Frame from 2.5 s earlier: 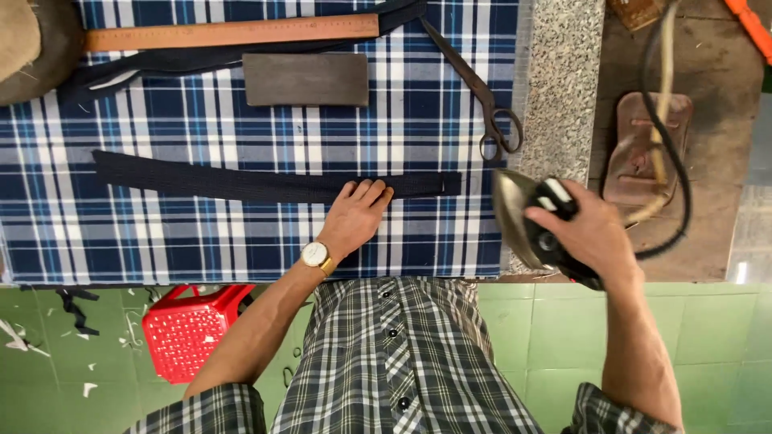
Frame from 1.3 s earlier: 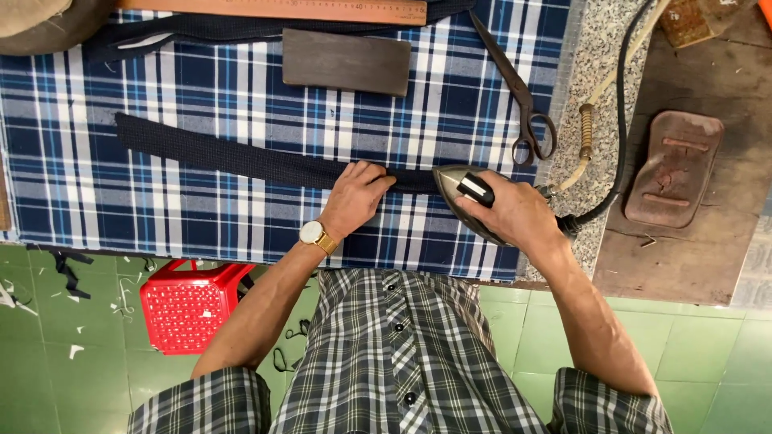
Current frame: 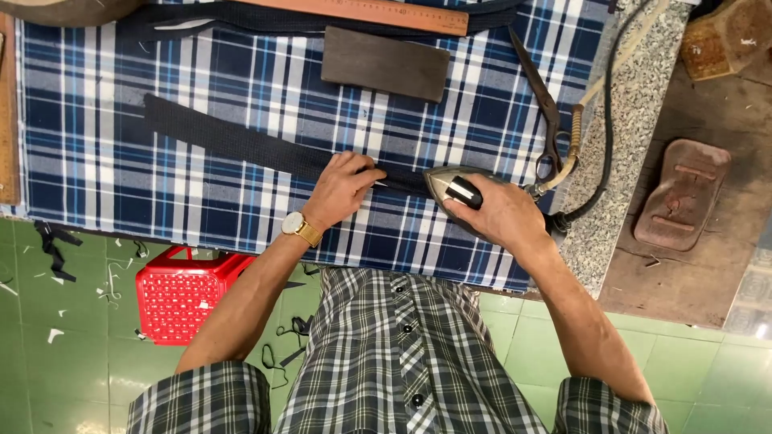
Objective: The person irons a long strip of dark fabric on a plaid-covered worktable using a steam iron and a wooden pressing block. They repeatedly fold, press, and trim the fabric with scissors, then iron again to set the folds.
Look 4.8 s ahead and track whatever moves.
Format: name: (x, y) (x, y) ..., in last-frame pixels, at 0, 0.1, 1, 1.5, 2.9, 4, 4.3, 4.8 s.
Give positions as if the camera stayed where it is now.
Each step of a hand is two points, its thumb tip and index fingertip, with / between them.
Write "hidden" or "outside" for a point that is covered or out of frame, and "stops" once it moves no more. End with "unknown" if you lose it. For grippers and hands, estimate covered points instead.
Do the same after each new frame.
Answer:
steam iron with black handle: (485, 205) (485, 205) (447, 191) (439, 189) (406, 177) (347, 169) (361, 176) (476, 205)
dark wooden pressing block: (385, 65) (385, 65) (385, 65) (385, 65) (385, 65) (385, 65) (388, 68) (359, 102)
long dark fabric strip: (316, 165) (318, 166) (321, 168) (325, 167) (328, 168) (335, 170) stops
left hand: (374, 176)/(383, 177) (374, 178)/(380, 181) (350, 182)/(368, 183) (332, 172)/(343, 174) (296, 159)/(309, 163) (350, 108)/(348, 48) (364, 101)/(373, 35) (340, 143)/(331, 88)
right hand: (449, 206)/(464, 184) (450, 205)/(463, 185) (407, 204)/(414, 185) (399, 202)/(411, 181) (366, 194)/(375, 173) (288, 191)/(295, 172) (309, 195)/(317, 178) (434, 196)/(441, 193)

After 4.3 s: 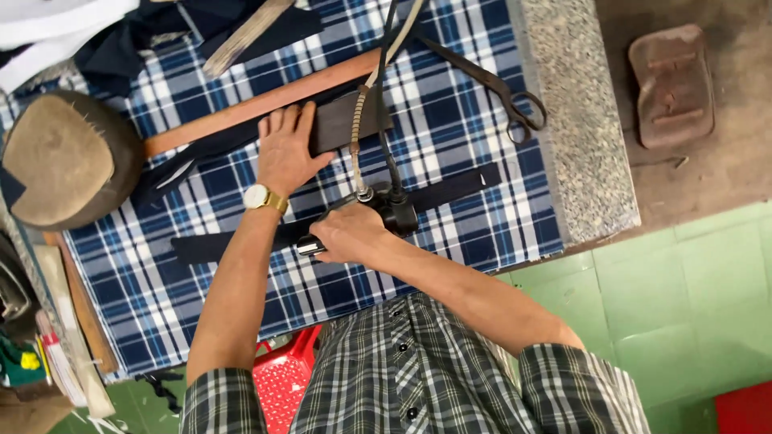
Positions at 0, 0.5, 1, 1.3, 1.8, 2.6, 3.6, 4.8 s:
steam iron with black handle: (357, 221) (463, 198) (520, 198) (546, 200) (546, 200) (539, 208) (378, 232) (320, 236)
dark wooden pressing block: (337, 123) (326, 162) (417, 209) (437, 195) (441, 194) (284, 158) (261, 161) (261, 161)
left hand: (331, 158)/(311, 105) (327, 203)/(298, 164) (406, 238)/(399, 193) (427, 224)/(420, 176) (428, 223)/(421, 177) (279, 187)/(261, 156) (284, 242)/(289, 241) (250, 247)/(255, 241)
right hand: (321, 258)/(322, 240) (421, 209)/(428, 202) (487, 193)/(501, 182) (513, 188)/(533, 176) (517, 191)/(532, 176) (517, 196)/(540, 171) (343, 250)/(356, 218) (290, 257)/(301, 230)

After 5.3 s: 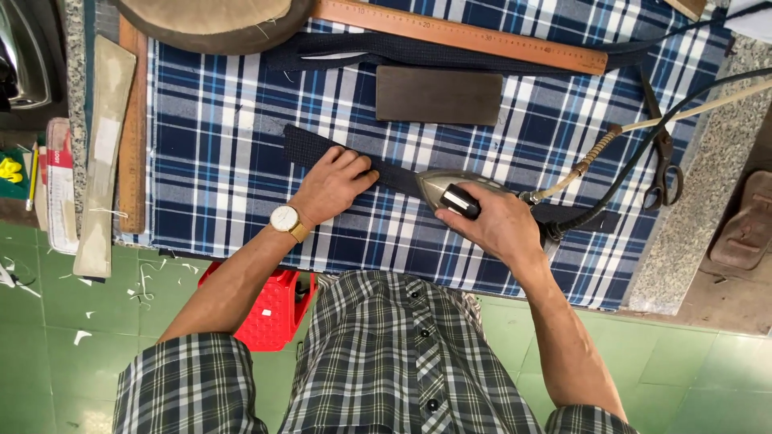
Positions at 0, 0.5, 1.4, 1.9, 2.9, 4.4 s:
steam iron with black handle: (482, 209) (448, 195) (444, 193) (407, 177) (408, 177) (358, 152)
left hand: (367, 176)/(373, 177) (341, 171)/(360, 166) (328, 159)/(339, 161) (311, 155)/(321, 147) (304, 147)/(304, 148) (235, 144)/(235, 129)
right hand: (442, 216)/(456, 191) (410, 206)/(420, 182) (409, 202)/(423, 180) (360, 187)/(374, 162) (363, 185)/(382, 164) (313, 168)/(322, 139)

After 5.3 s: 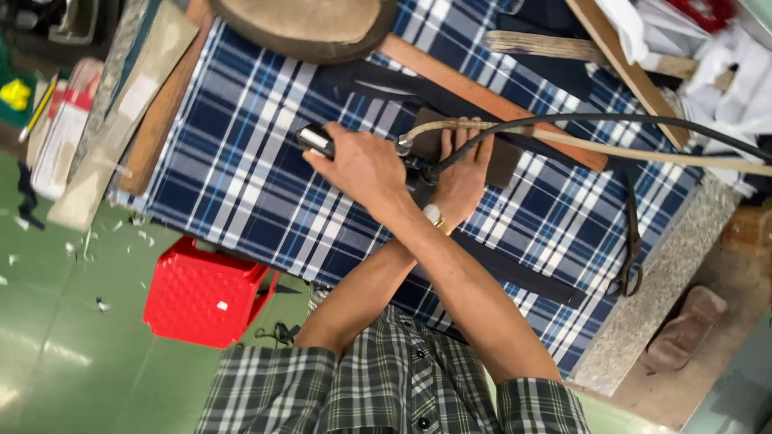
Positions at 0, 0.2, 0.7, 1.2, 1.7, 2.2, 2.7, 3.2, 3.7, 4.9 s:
steam iron with black handle: (365, 157) (363, 158) (368, 164) (370, 165) (384, 189) (488, 259) (505, 269) (502, 270) (496, 267) (578, 301)
dark wooden pressing block: (466, 147) (468, 153) (380, 272) (233, 193) (251, 183) (376, 182) (372, 183) stops
left hand: (477, 162)/(490, 128) (471, 198)/(476, 169) (404, 302)/(408, 244) (264, 212)/(195, 175) (266, 209)/(223, 166) (357, 202)/(393, 167) (354, 205)/(393, 163) stops
right hand: (308, 159)/(326, 136) (307, 157)/(329, 135) (305, 162)/(333, 134) (312, 163)/(336, 134) (324, 198)/(349, 179) (444, 269)/(462, 257) (456, 275)/(467, 253) (467, 282)/(472, 243) (468, 276)/(472, 248) (534, 309)/(544, 291)

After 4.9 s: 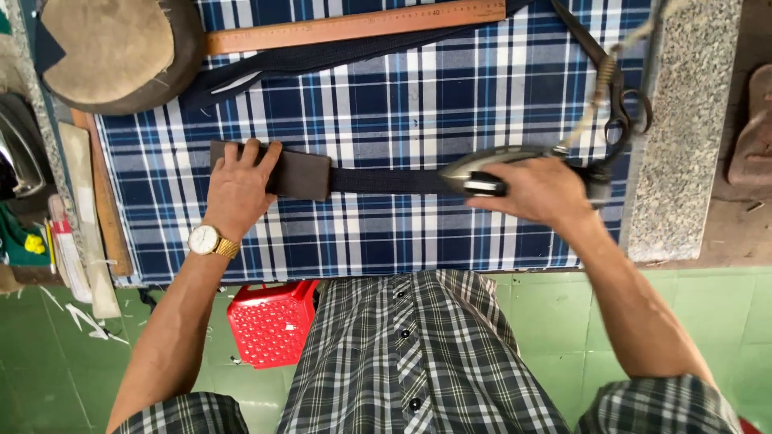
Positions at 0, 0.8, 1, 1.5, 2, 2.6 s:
steam iron with black handle: (522, 177) (398, 183) (425, 185) (557, 173) (551, 177) (477, 178)
dark wooden pressing block: (270, 170) (270, 170) (269, 171) (365, 180) (400, 183) (326, 178)
left hand: (270, 197)/(277, 145) (271, 197)/(275, 146) (271, 197)/(276, 145) (368, 206)/(372, 158) (402, 201)/(409, 159) (328, 205)/(333, 156)
right hand: (472, 211)/(485, 185) (346, 209)/(360, 191) (374, 212)/(389, 196) (507, 196)/(521, 180) (517, 191)/(530, 158) (441, 208)/(447, 178)

